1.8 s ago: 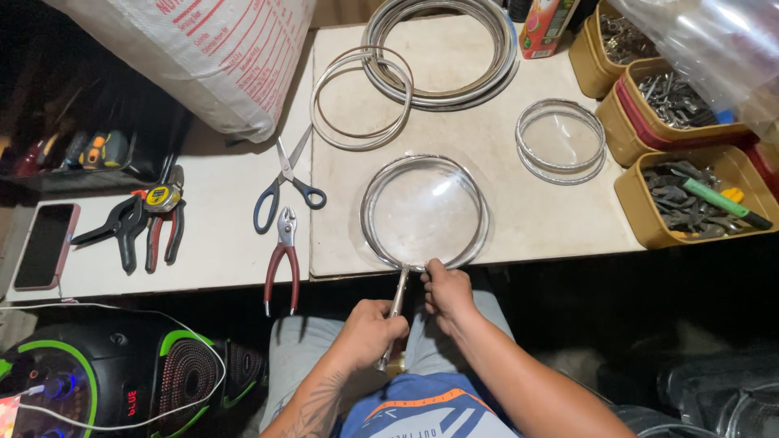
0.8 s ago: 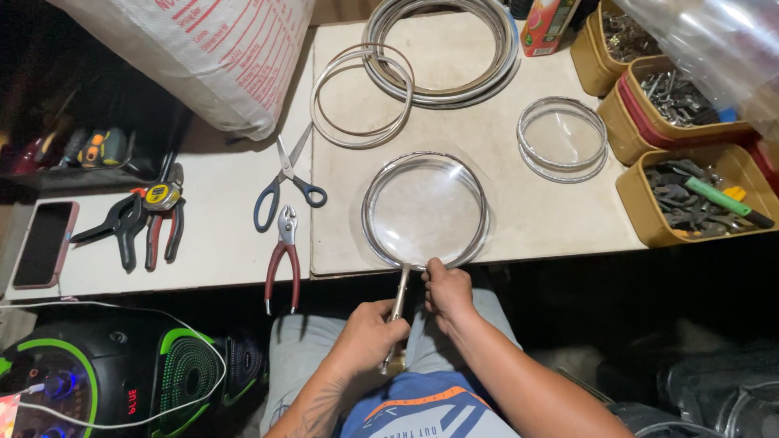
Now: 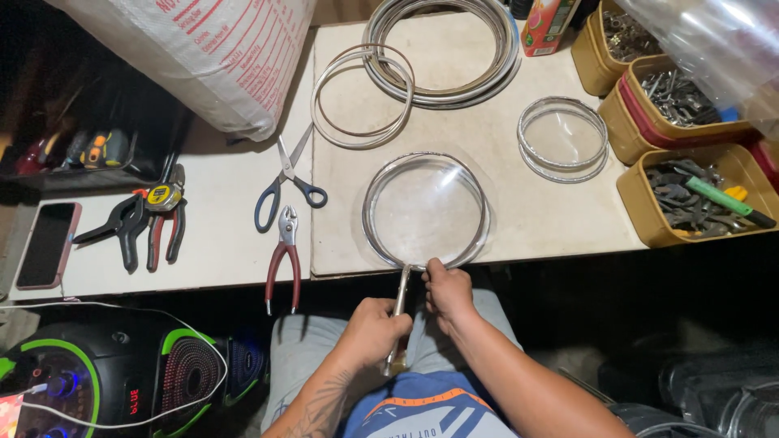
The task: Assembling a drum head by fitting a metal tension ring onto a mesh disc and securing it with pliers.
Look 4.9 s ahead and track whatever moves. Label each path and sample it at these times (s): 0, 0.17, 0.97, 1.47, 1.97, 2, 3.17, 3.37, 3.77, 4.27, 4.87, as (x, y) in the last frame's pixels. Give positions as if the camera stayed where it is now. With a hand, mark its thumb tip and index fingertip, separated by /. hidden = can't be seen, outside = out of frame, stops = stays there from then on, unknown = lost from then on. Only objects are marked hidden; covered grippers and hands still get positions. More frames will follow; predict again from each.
silver locking pliers: (398, 315) (399, 315) (402, 330) (401, 317) (402, 312) (402, 311) (403, 312) (401, 312) (401, 313) (362, 307) (233, 257)
left hand: (403, 326)/(401, 333) (403, 328)/(400, 334) (405, 394)/(411, 347) (402, 362)/(407, 336) (402, 355)/(406, 342) (403, 354)/(407, 342) (404, 351)/(404, 341) (403, 352)/(405, 342) (404, 351)/(408, 339) (371, 356)/(375, 339) (260, 282)/(216, 267)

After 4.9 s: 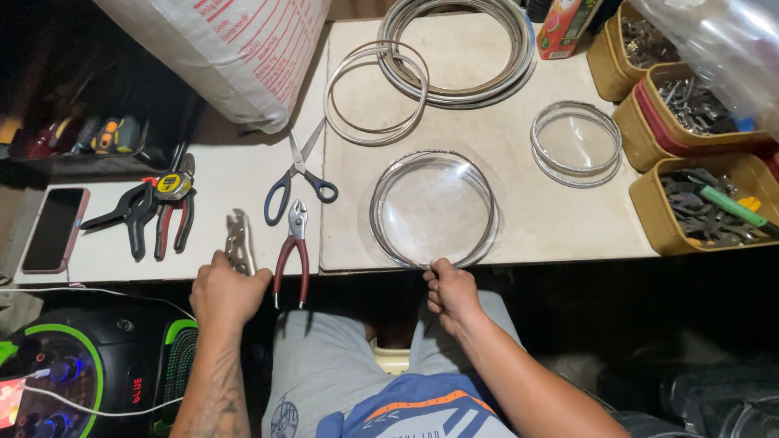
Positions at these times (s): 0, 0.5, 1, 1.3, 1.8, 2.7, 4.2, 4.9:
red-handled pliers: (295, 246) (295, 238) (374, 327) (402, 322) (404, 313) (401, 315) (407, 308) (409, 304)
left hand: (268, 276)/(224, 259) (309, 275)/(281, 249) (385, 343)/(391, 343) (408, 346)/(414, 344) (405, 328)/(418, 318) (399, 334)/(410, 324) (403, 319)/(399, 324) (406, 310)/(410, 309)
right hand: (431, 261)/(425, 275) (434, 262)/(428, 277) (434, 267)/(438, 279) (432, 268)/(431, 280) (437, 270)/(442, 280) (437, 270)/(436, 283) (444, 273)/(452, 290) (448, 273)/(460, 292)

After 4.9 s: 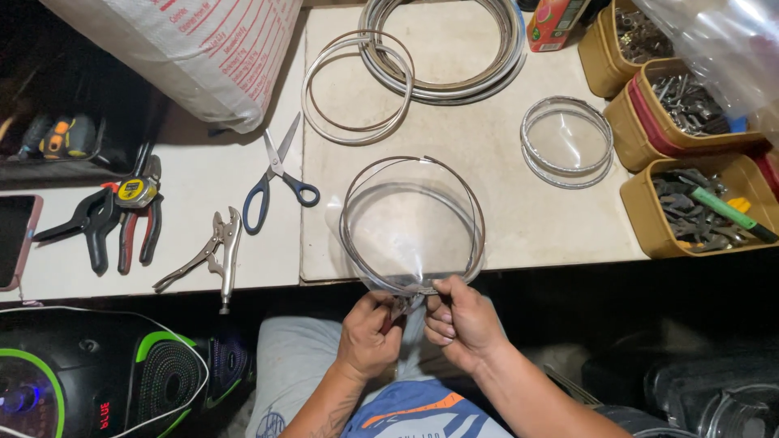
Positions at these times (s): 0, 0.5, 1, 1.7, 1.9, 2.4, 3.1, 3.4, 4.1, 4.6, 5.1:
red-handled pliers: (394, 315) (394, 317) (393, 320) (391, 321) (391, 321) (394, 322) (395, 324) (397, 322) (387, 330) (388, 327) (388, 319)
left hand: (391, 321)/(395, 320) (387, 330)/(383, 335) (386, 330)/(383, 332) (385, 331)/(386, 326) (391, 325)/(393, 318) (391, 325)/(403, 307) (392, 328)/(391, 328) (397, 323)/(392, 328) (383, 353)/(395, 343) (384, 338)/(381, 344) (383, 332)/(381, 336)
right hand: (434, 281)/(447, 302) (436, 283)/(446, 307) (451, 280)/(446, 306) (437, 290)/(450, 308) (434, 291)/(447, 309) (432, 291)/(443, 310) (432, 294)/(445, 314) (434, 292)/(449, 314) (434, 288)/(437, 310) (432, 291)/(443, 312) (433, 284)/(443, 307)

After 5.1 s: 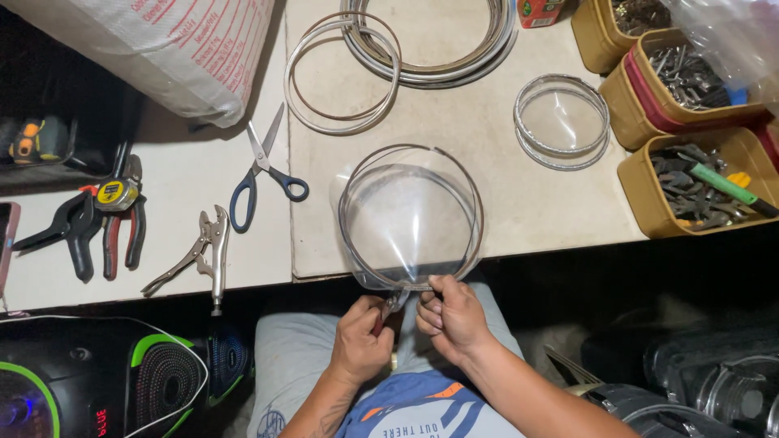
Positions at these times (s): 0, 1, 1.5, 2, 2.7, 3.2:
left hand: (380, 326)/(379, 331) (391, 355)/(400, 345) (388, 354)/(395, 356) (379, 349)/(383, 351) (380, 334)/(383, 330) (383, 326)/(381, 330)

